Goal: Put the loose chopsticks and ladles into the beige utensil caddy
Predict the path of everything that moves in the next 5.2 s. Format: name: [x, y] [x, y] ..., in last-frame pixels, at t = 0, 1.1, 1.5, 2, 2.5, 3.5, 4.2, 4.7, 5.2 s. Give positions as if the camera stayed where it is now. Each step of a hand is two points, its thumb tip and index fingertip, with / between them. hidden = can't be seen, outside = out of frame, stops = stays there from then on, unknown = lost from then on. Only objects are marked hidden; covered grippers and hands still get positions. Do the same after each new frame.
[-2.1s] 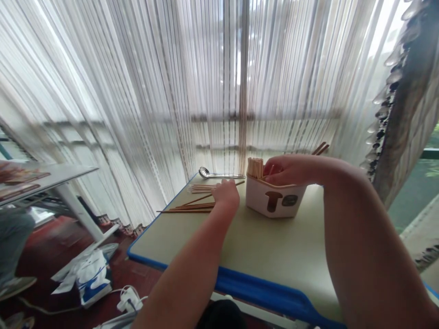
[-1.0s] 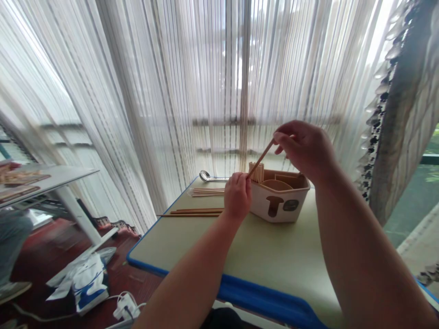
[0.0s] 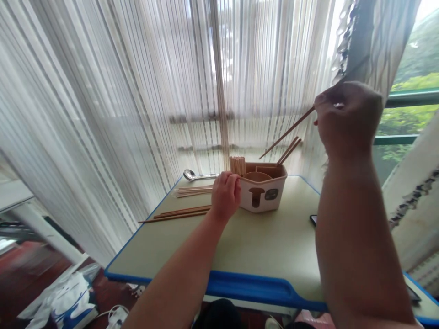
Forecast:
brown wooden chopstick: [313, 109] [285, 127] [280, 129] [268, 161] hidden hidden hidden hidden hidden
brown wooden chopstick: [191, 209] [191, 209] [191, 209] [191, 209] [191, 209] [191, 209] [217, 190] [224, 187] [229, 183]
left hand: [238, 181]/[240, 179] [242, 185]/[242, 178] [243, 187]/[247, 178] [242, 187]/[245, 178] [242, 188]/[244, 177] [221, 205]/[223, 203] [235, 185]/[241, 182] [242, 180]/[244, 175] [242, 178]/[243, 173]
right hand: [323, 99]/[317, 99] [288, 119]/[286, 118] [281, 120]/[279, 120] [271, 157]/[273, 159] [272, 161]/[273, 164] [260, 162]/[263, 162] [251, 165]/[251, 163] [250, 179]/[249, 179] [248, 173]/[247, 173]

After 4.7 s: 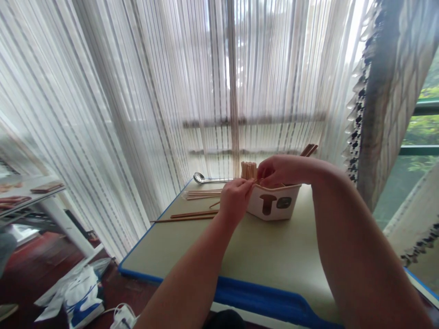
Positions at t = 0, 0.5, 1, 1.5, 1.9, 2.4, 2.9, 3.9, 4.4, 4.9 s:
brown wooden chopstick: [236, 192] [241, 188] [270, 154] [283, 149] [303, 143] [312, 130] [331, 131] [290, 166] [289, 169] hidden
left hand: [253, 186]/[255, 181] [254, 184]/[254, 179] [246, 184]/[246, 185] [247, 184]/[251, 179] [254, 187]/[255, 183] [253, 188]/[254, 187] [253, 189]/[254, 192] [254, 192]/[253, 195] [248, 193]/[245, 199] [240, 211]/[239, 209]
right hand: [262, 186]/[260, 185] [260, 179]/[258, 179] [296, 121]/[293, 122] [309, 118]/[311, 111] [338, 109]/[346, 98] [298, 133]/[294, 139] [313, 132]/[311, 137] [292, 169]/[287, 164] [277, 177]/[281, 173] [294, 148]/[294, 143]

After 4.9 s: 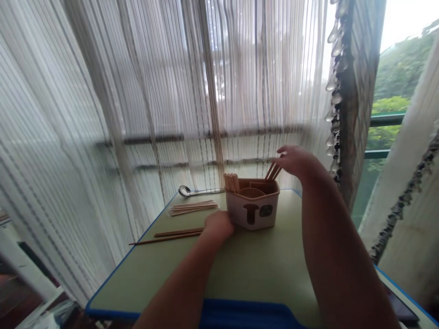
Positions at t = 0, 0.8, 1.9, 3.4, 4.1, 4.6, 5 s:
brown wooden chopstick: [188, 230] [199, 228] [219, 212] [263, 165] [252, 163] [246, 164] [247, 164]
left hand: [230, 225]/[229, 223] [233, 223]/[234, 221] [238, 200]/[240, 197] [242, 201]/[243, 200] stops
right hand: [277, 160]/[276, 154] [269, 156]/[272, 155] [253, 194]/[252, 197] [280, 134]/[277, 138] [251, 180]/[250, 181] [242, 195]/[250, 201] [242, 196]/[249, 199]

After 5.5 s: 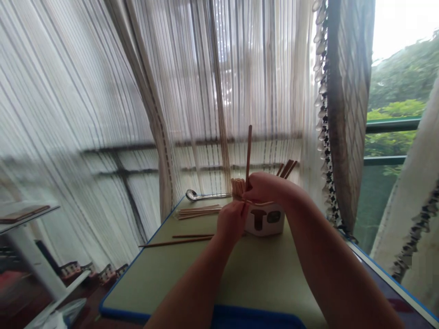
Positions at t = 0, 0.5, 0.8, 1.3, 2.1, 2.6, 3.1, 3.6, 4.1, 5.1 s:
brown wooden chopstick: [248, 168] [288, 139] [283, 147] [280, 158] hidden hidden hidden hidden hidden hidden
brown wooden chopstick: [207, 235] [207, 235] [207, 235] [207, 235] [207, 235] [213, 236] [244, 210] [216, 190] [191, 190] [216, 183]
left hand: [246, 205]/[245, 211] [243, 204]/[243, 211] [243, 206]/[243, 213] [248, 209]/[245, 217] [232, 214]/[230, 216] [235, 244]/[235, 240] [256, 214]/[257, 213] [211, 190]/[212, 194] [187, 190]/[187, 195] [200, 189]/[200, 190]
right hand: [245, 196]/[248, 196] [268, 173]/[271, 179] [270, 173]/[274, 177] [270, 177]/[274, 179] [268, 168]/[272, 175] [267, 164]/[271, 170] [270, 161]/[272, 165] [253, 164]/[257, 172] [241, 173]/[246, 179] [243, 174]/[241, 175]

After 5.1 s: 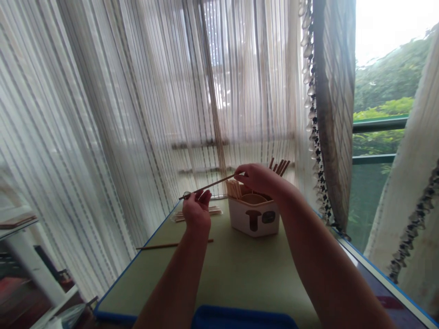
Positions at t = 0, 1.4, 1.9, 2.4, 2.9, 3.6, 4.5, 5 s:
brown wooden chopstick: [211, 185] [268, 151] [276, 143] [259, 157] [264, 153] [260, 179] hidden hidden
left hand: [195, 192]/[195, 192] [235, 211]/[231, 211] [235, 211]/[230, 210] [231, 211]/[228, 208] [232, 213]/[229, 210] [235, 215]/[231, 213] unknown
right hand: [236, 176]/[234, 177] [254, 164]/[258, 176] [263, 152]/[267, 159] [252, 166]/[258, 170] [262, 151]/[264, 154] [260, 167]/[265, 163] [262, 156]/[263, 155] [258, 156]/[259, 156]

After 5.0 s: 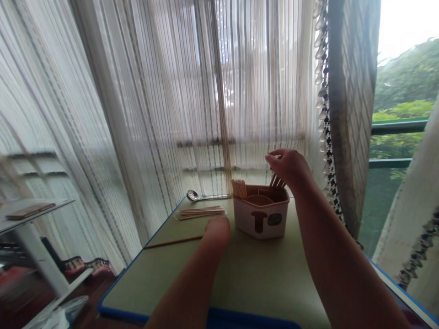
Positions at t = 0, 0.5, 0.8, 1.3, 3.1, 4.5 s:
brown wooden chopstick: [182, 240] [196, 245] [230, 235] [234, 238] [265, 180] [277, 180]
left hand: [224, 229]/[226, 230] [226, 229]/[227, 230] [240, 234]/[239, 229] [234, 234]/[238, 236] [248, 210]/[248, 215] [242, 203]/[241, 199]

